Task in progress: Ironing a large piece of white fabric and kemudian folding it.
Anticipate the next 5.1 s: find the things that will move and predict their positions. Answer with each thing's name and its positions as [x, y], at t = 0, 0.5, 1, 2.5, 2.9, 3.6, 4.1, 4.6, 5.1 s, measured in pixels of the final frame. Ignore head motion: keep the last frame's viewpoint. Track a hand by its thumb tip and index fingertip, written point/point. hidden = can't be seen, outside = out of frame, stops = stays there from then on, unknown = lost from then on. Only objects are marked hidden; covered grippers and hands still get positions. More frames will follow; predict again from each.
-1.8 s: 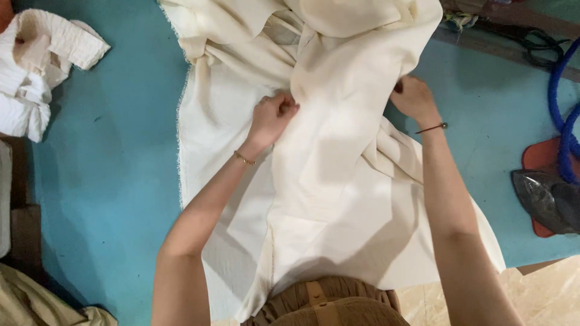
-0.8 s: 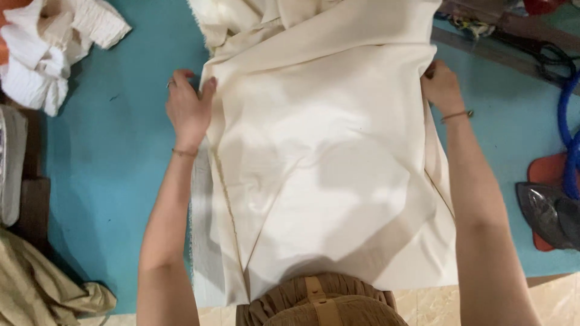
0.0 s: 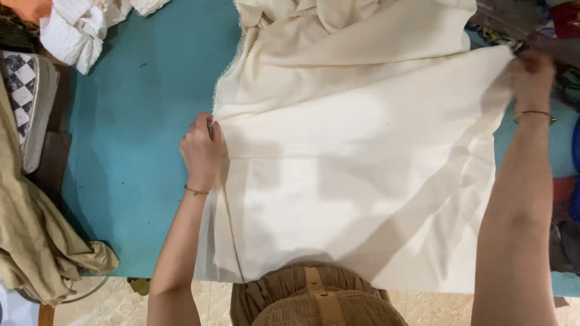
large cream-white fabric: [349, 140] [347, 147] [342, 148] [357, 176] [357, 198] [354, 181] [365, 161] [347, 130] [352, 114]
left hand: [215, 121]/[211, 118] [245, 48]/[237, 47] [218, 25]/[209, 25] [234, 284]/[228, 284] [205, 279]/[195, 278] [204, 231]/[198, 232] [262, 132]/[249, 130] [261, 66]/[250, 68] [205, 17]/[202, 17]
right hand: [521, 59]/[527, 50] [491, 55]/[488, 49] [440, 73]/[441, 58] [442, 249]/[461, 235] [445, 255]/[465, 241] [447, 246]/[466, 233] [425, 193]/[443, 175] [469, 102]/[488, 89] [482, 68]/[478, 61]

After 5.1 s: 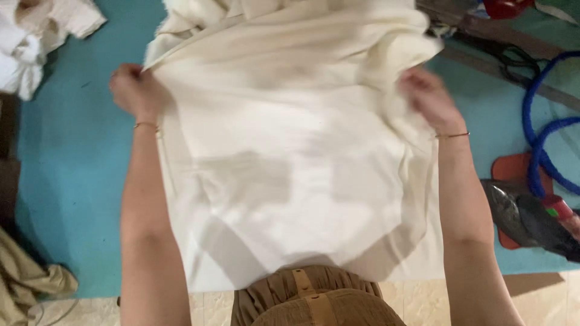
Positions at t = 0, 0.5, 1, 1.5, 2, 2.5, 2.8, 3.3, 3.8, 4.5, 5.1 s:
large cream-white fabric: [295, 140] [286, 147] [296, 144] [288, 143] [315, 150] [314, 152] [308, 153] [320, 154] [323, 151] [322, 138] [331, 145]
left hand: [146, 72]/[143, 72] [163, 76]/[151, 77] [158, 64]/[155, 69] [158, 63]/[154, 69] [141, 54]/[143, 61] [154, 56]/[151, 60] [142, 48]/[145, 57] [140, 43]/[144, 53] [166, 49]/[159, 43] [144, 258]/[129, 261] [170, 283]/[162, 281]
right hand: [399, 87]/[396, 81] [392, 77]/[405, 86] [437, 13]/[425, 24] [365, 88]/[376, 73] unknown

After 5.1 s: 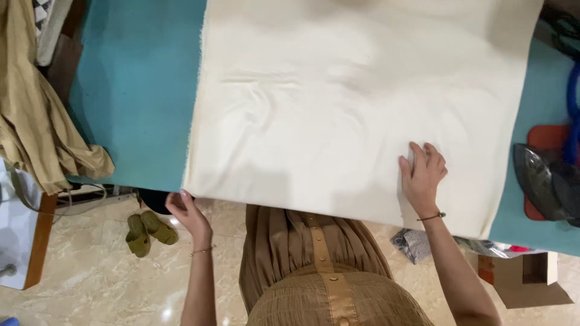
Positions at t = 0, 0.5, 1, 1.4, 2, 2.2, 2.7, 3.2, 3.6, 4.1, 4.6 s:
large cream-white fabric: [358, 95] [313, 106] [302, 108] [322, 107] [336, 112] [332, 110] [325, 101] [325, 101] [325, 101] [306, 89] [307, 98]
left hand: [185, 192]/[178, 191] [159, 201]/[167, 210] [153, 208]/[159, 212] [171, 199]/[172, 196] [164, 200]/[166, 199] [167, 196]/[170, 197] [208, 186]/[200, 181] [263, 170]/[243, 157] [420, 175]/[420, 144] [430, 143]/[421, 111] [431, 136]/[422, 113]
right hand: [401, 161]/[412, 146] [452, 219]/[473, 220] [457, 217]/[452, 216] [472, 218]/[468, 219] [488, 227]/[481, 222] [485, 225]/[478, 223] [435, 207]/[447, 201] [533, 176]/[577, 162] [554, 144]/outside [491, 32]/[499, 26] [497, 20]/[491, 14]

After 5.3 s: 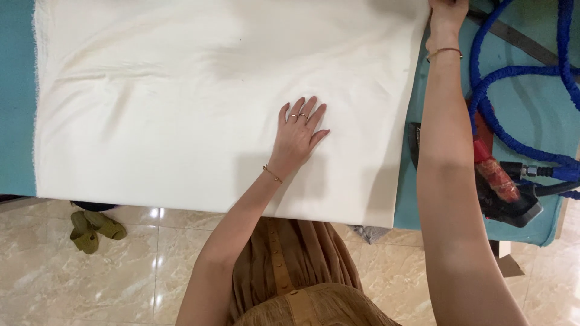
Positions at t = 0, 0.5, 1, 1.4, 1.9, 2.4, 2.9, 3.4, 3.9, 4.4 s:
large cream-white fabric: [225, 91] [221, 89] [221, 89] [221, 89] [238, 67] [267, 89] [264, 89] [269, 104] [247, 108] [243, 89]
black steam iron with red handle and blue hose: [485, 181] [476, 160] [468, 182] [292, 169] [218, 138] [201, 117] [199, 115] [173, 109] stops
left hand: [328, 132]/[323, 106] [304, 168]/[296, 145] [205, 166]/[190, 152] [140, 144]/[130, 133] [46, 19]/[37, 8] outside outside outside outside [125, 131]/[119, 111]
right hand: outside [455, 153]/[499, 119] [449, 168]/[482, 162] [261, 170]/[275, 134] [178, 139]/[203, 125] [167, 119]/[193, 106] [172, 123]/[200, 108] [197, 38]/[206, 41] outside [152, 113]/[181, 93]

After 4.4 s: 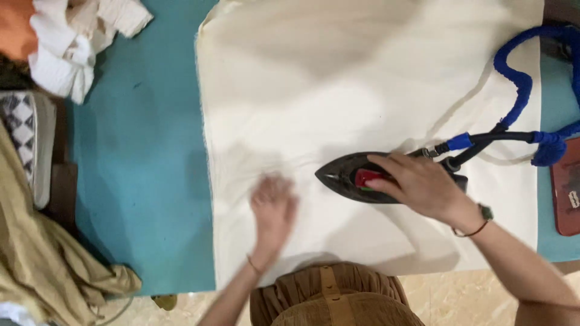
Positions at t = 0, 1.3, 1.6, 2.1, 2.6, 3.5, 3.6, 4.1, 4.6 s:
large cream-white fabric: [372, 131] [372, 131] [372, 131] [372, 131] [372, 131] [387, 115] [380, 117] [378, 118] [397, 122]
black steam iron with red handle and blue hose: [388, 178] [405, 177] [425, 230] [404, 163] [378, 112] [371, 244] [353, 232] [323, 216] [360, 264]
left hand: [295, 196]/[288, 180] [363, 226]/[345, 217] [334, 230]/[323, 227] [327, 234]/[314, 231] [325, 237]/[316, 233] [255, 257]/[252, 253] [254, 260]/[257, 258] [244, 259]/[247, 258] [244, 259]/[238, 257]
right hand: [369, 185]/[370, 157] [370, 176]/[388, 154] [392, 237]/[408, 212] [363, 164]/[389, 136] [337, 98]/[363, 81] [341, 253]/[354, 224] [324, 238]/[339, 210] [294, 225]/[311, 191] [335, 276]/[359, 254]

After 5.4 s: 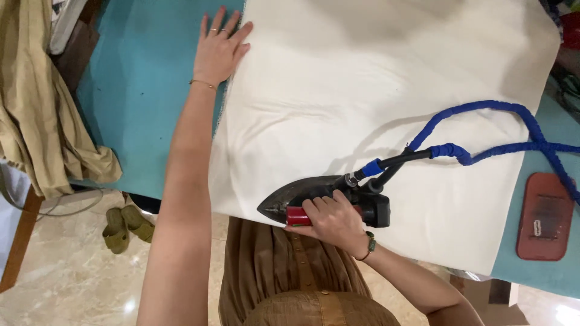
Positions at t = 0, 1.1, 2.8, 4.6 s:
black steam iron with red handle and blue hose: [322, 205] [339, 64] [347, 63] [333, 151]
left hand: [250, 45]/[252, 25] [246, 36]/[252, 19] [328, 218]/[324, 188] unknown
right hand: [287, 231]/[316, 214] [305, 53]/[342, 44] [315, 43]/[341, 30] [301, 158]/[325, 140]

